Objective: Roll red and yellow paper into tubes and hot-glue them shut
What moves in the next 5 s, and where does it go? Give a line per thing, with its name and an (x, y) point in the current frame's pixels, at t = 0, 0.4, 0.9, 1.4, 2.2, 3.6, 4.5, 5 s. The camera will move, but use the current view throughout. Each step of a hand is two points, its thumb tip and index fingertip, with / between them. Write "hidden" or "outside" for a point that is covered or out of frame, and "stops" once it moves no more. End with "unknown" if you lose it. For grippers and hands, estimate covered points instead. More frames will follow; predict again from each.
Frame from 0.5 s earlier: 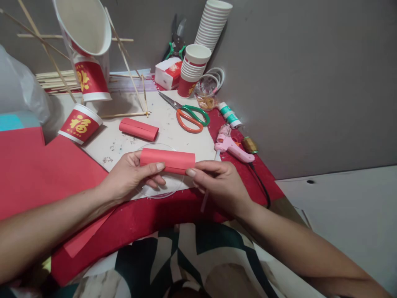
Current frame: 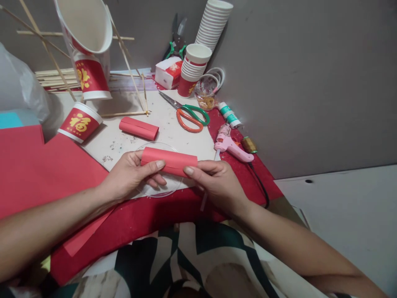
red paper tube: (169, 162) (168, 162) (172, 161) (169, 163) (182, 158) (181, 169) (158, 160) (157, 163)
left hand: (169, 162)/(169, 166) (169, 163)/(169, 171) (166, 158)/(168, 164) (169, 167)/(170, 174) (160, 153)/(157, 159) (156, 186)/(162, 190) (157, 162)/(156, 151) (157, 166)/(159, 161)
right hand: (184, 169)/(185, 180) (184, 170)/(185, 180) (187, 166)/(193, 180) (179, 171)/(176, 165) (191, 166)/(190, 161) (192, 163)/(184, 158) (171, 153)/(167, 146) (174, 161)/(165, 157)

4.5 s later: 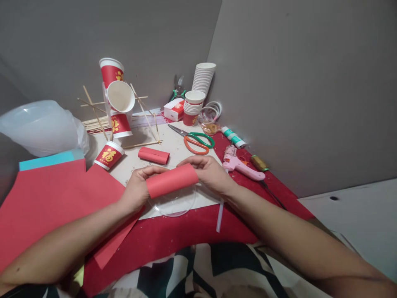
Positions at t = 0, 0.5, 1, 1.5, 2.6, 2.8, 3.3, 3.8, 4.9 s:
red paper tube: (172, 180) (171, 183) (173, 182) (173, 184) (176, 180) (177, 181) (176, 183) (176, 184) (180, 166)
left hand: (171, 182)/(170, 173) (171, 186)/(173, 182) (175, 187)/(173, 189) (174, 191)/(171, 190) (171, 184)/(171, 188) (173, 184)/(171, 188) (175, 186)/(174, 189) (175, 188)/(172, 189) (171, 176)/(170, 182)
right hand: (182, 175)/(178, 169) (185, 181)/(177, 178) (187, 181)/(179, 177) (187, 184)/(179, 183) (190, 182)/(183, 182) (189, 183)/(185, 184) (188, 187)/(186, 189) (187, 187)/(185, 188) (191, 153)/(189, 159)

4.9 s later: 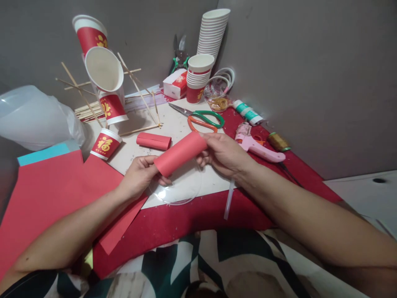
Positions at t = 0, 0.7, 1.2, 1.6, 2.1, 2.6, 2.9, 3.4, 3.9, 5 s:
red paper tube: (181, 153) (192, 136) (192, 150) (196, 146) (196, 146) hidden hidden hidden hidden (191, 148)
red paper tube: (153, 142) (153, 142) (155, 142) (155, 128) (184, 145) (180, 151) (180, 153) (176, 150) (177, 148) (205, 118)
left hand: (171, 165)/(171, 171) (158, 152)/(159, 148) (144, 144)/(137, 133) (142, 139)/(131, 126) (163, 164)/(151, 153) (175, 163)/(175, 161) (176, 164)/(175, 163) (170, 158)/(173, 163) (166, 155)/(169, 160) (179, 172)/(182, 156)
right hand: (193, 137)/(192, 144) (208, 125)/(209, 137) (198, 132)/(207, 144) (214, 118)/(209, 119) (190, 155)/(182, 145) (182, 163)/(178, 152) (182, 162)/(177, 153) (184, 158)/(180, 154) (190, 153)/(185, 155) (220, 114)/(219, 117)

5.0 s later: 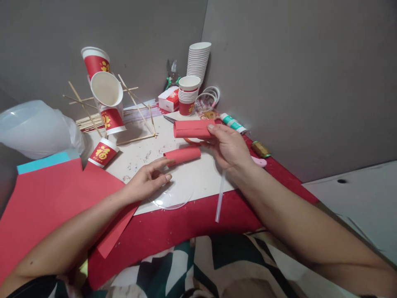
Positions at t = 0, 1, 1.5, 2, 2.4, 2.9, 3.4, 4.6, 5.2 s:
red paper tube: (182, 155) (155, 152) (134, 166) (132, 165) (135, 163) (150, 158) (152, 164) (159, 160) (159, 162)
red paper tube: (194, 129) (182, 162) (181, 163) (183, 163) (182, 159) (183, 140) (187, 160) (184, 163) (181, 162)
left hand: (172, 177)/(175, 163) (174, 185)/(171, 172) (151, 143)/(144, 134) (146, 143)/(144, 139) (147, 139)/(147, 137) (154, 126)/(155, 124) (166, 144)/(164, 139) (159, 146)/(158, 140) (156, 151)/(158, 143)
right hand: (207, 126)/(206, 128) (183, 147)/(184, 147) (185, 148)/(183, 143) (183, 150)/(180, 143) (185, 146)/(181, 141) (192, 146)/(190, 140) (187, 151)/(189, 153) (185, 155)/(188, 155) (182, 157)/(180, 149)

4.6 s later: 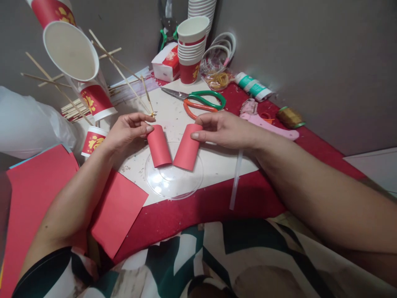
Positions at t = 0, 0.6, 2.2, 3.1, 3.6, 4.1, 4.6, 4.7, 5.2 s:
red paper tube: (159, 147) (159, 148) (162, 136) (155, 124) stops
red paper tube: (188, 147) (185, 147) (187, 146) (175, 129) (176, 137) stops
red paper sheet: (110, 204) (110, 204) (110, 204) (110, 204) (102, 209) (113, 223) (155, 254) (180, 250) (186, 153)
left hand: (155, 130)/(154, 122) (153, 136)/(155, 126) (148, 126)/(147, 120) (128, 113)/(127, 103) (92, 191)/(85, 177) (93, 190)/(94, 189) (139, 187)/(128, 180) (170, 175)/(155, 172) (154, 149)/(151, 144)
right hand: (189, 138)/(193, 137) (186, 141)/(182, 130) (187, 135)/(185, 124) (192, 121)/(189, 116) (192, 134)/(186, 122) (189, 146)/(182, 142) (208, 162)/(187, 147) (198, 202)/(180, 184) (206, 127)/(204, 132)

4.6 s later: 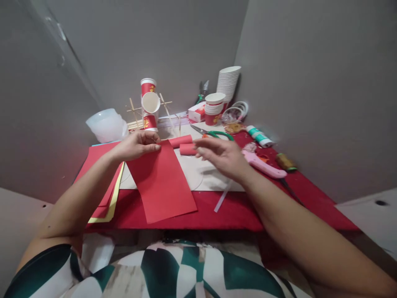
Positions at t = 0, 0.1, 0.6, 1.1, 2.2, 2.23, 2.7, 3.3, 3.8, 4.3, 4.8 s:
red paper sheet: (160, 180) (172, 181) (191, 148) (186, 151) (188, 156) (188, 158) (186, 158) (186, 159) (184, 163) (185, 165) (190, 176)
left hand: (164, 149)/(159, 149) (178, 147)/(172, 148) (175, 142)/(174, 143) (174, 149)/(176, 145) (174, 149)/(174, 145) (174, 149)/(174, 146) (173, 146)/(177, 141) (168, 136)/(177, 144) (174, 146)/(174, 149) (175, 146)/(175, 150) (183, 155)/(184, 159)
right hand: (197, 150)/(191, 146) (187, 166)/(183, 164) (203, 138)/(204, 144) (198, 149)/(195, 145) (199, 149)/(199, 142) (199, 148)/(199, 143) (203, 149)/(200, 148) (205, 150)/(198, 151) (203, 153)/(194, 155) (209, 135)/(203, 140) (191, 161)/(205, 172)

